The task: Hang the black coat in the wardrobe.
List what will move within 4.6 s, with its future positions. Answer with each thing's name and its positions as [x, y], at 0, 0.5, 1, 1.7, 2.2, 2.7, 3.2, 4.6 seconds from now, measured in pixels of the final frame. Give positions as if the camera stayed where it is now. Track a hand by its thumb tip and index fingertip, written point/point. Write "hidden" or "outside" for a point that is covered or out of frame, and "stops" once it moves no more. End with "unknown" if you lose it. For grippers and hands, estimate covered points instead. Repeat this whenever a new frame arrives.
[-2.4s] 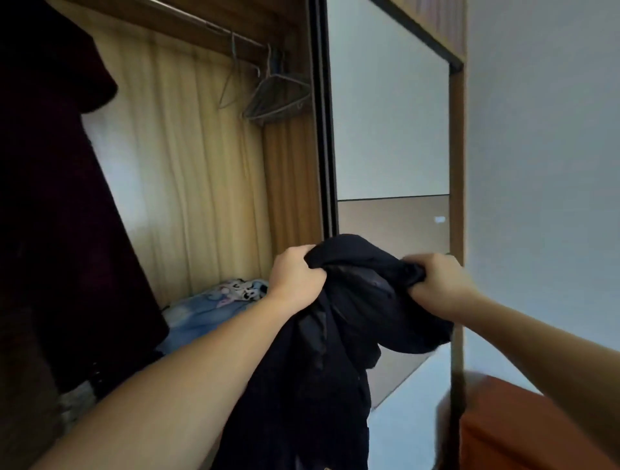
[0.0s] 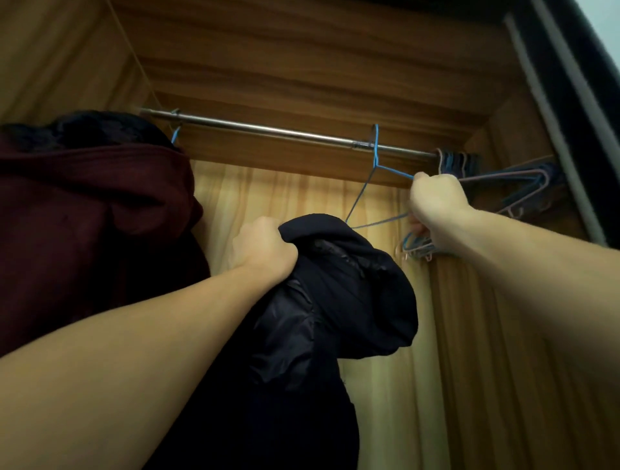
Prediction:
black coat: [291, 359] outside hidden hidden hidden hidden hidden hidden
blue wire hanger: [383, 189] [269, 228] hidden hidden hidden hidden hidden hidden
left hand: [277, 249]/[289, 246] [223, 294]/[249, 290] unknown
right hand: [423, 179]/[406, 192] [373, 284]/[389, 348] unknown

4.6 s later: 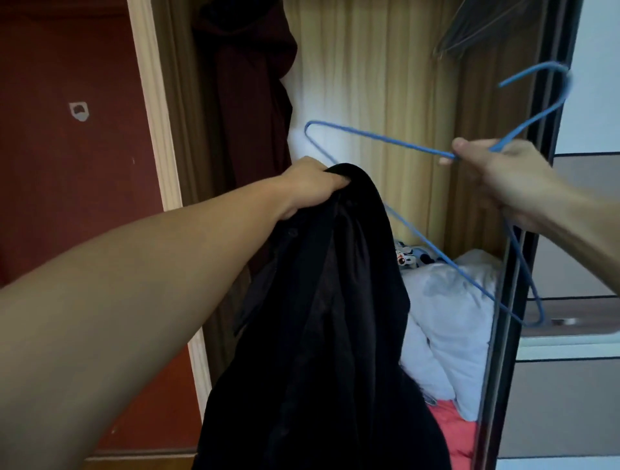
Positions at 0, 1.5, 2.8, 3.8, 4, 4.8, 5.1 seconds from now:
black coat: [325, 339] [315, 348] [288, 355] [302, 343] [317, 338] [336, 331] [340, 328]
blue wire hanger: [455, 189] [445, 229] [370, 227] [277, 221] [306, 217] [334, 194] [337, 198]
left hand: [349, 181]/[340, 194] [340, 180]/[328, 189] [346, 180]/[322, 201] [263, 176]/[229, 188] [294, 175]/[267, 195] [324, 148]/[294, 176] [328, 153]/[303, 177]
right hand: [454, 138]/[442, 162] [401, 187]/[412, 208] [352, 317]/[385, 296] [372, 168]/[393, 188] [370, 153]/[374, 179] [372, 182]/[391, 205] [375, 196]/[376, 184]

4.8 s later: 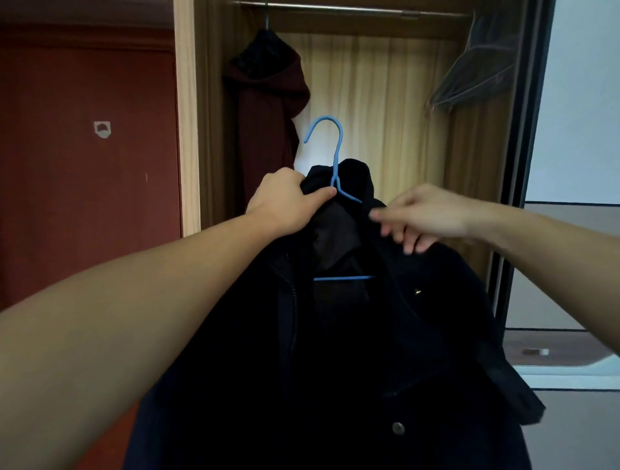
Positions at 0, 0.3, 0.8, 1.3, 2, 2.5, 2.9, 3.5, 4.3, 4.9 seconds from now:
black coat: [334, 339] [337, 337] [350, 329] [386, 273] [419, 194] [407, 179] [418, 169] [397, 150] [369, 129] [368, 139]
blue wire hanger: [339, 223] [342, 226] [355, 212] [401, 146] [417, 70] [393, 66] [421, 48] [399, 23] [360, 32] [351, 50]
left hand: [333, 185]/[307, 205] [337, 189]/[314, 207] [315, 207]/[306, 198] [340, 134]/[331, 135] [386, 89]/[384, 44] [449, 71]/[447, 95] [440, 91]/[438, 98] [426, 102]/[399, 90] [360, 87]/[356, 86] [346, 99]/[343, 103]
right hand: [371, 216]/[385, 235] [373, 227]/[374, 217] [379, 198]/[391, 204] [465, 225]/[485, 149] [469, 124]/[486, 109] [427, 87]/[427, 105] [443, 66]/[437, 64] [415, 36]/[409, 36] [373, 42]/[370, 42] [368, 60]/[369, 64]

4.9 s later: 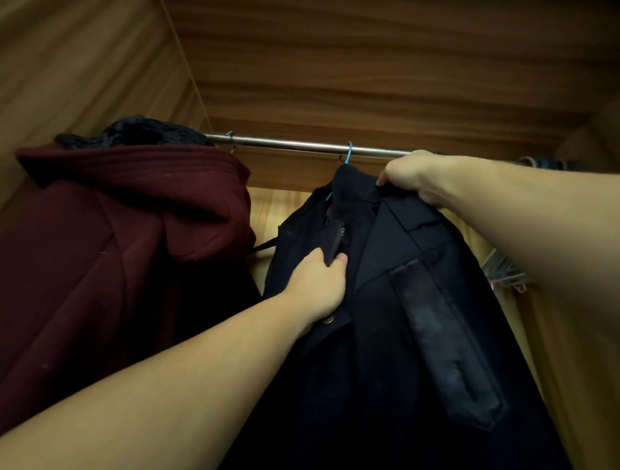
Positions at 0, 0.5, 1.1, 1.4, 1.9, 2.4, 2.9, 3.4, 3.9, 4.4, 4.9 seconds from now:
black coat: [392, 334] [371, 376] outside outside outside outside outside outside outside hidden hidden
blue wire hanger: [348, 157] [362, 147] [362, 147] hidden hidden hidden hidden hidden hidden hidden hidden
left hand: [341, 249]/[336, 259] [347, 239]/[333, 208] outside/[350, 436] unknown
right hand: [383, 186]/[385, 189] [380, 210]/[395, 210] outside unknown

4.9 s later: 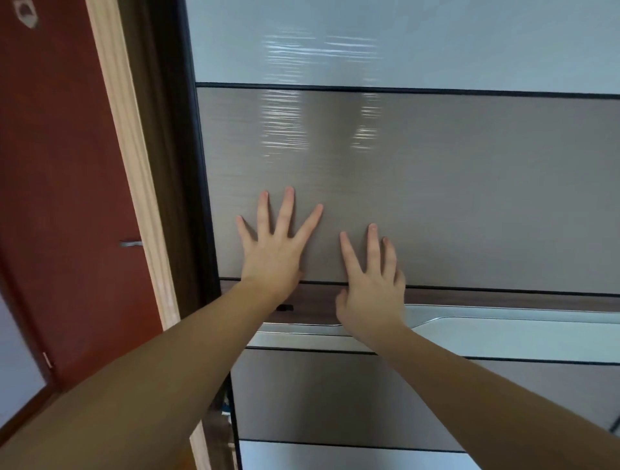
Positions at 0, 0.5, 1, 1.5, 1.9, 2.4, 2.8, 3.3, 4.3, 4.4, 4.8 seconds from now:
sliding wardrobe door with white latch: [412, 208] [373, 201] [373, 201] [373, 201] [373, 201] [373, 201] [373, 201] [373, 201] [373, 201] [373, 201] hidden
left hand: [304, 265]/[318, 199] [432, 264]/[462, 207] outside outside outside outside outside outside outside outside outside
right hand: [346, 301]/[346, 239] [481, 285]/[499, 231] outside outside outside outside outside outside outside outside outside

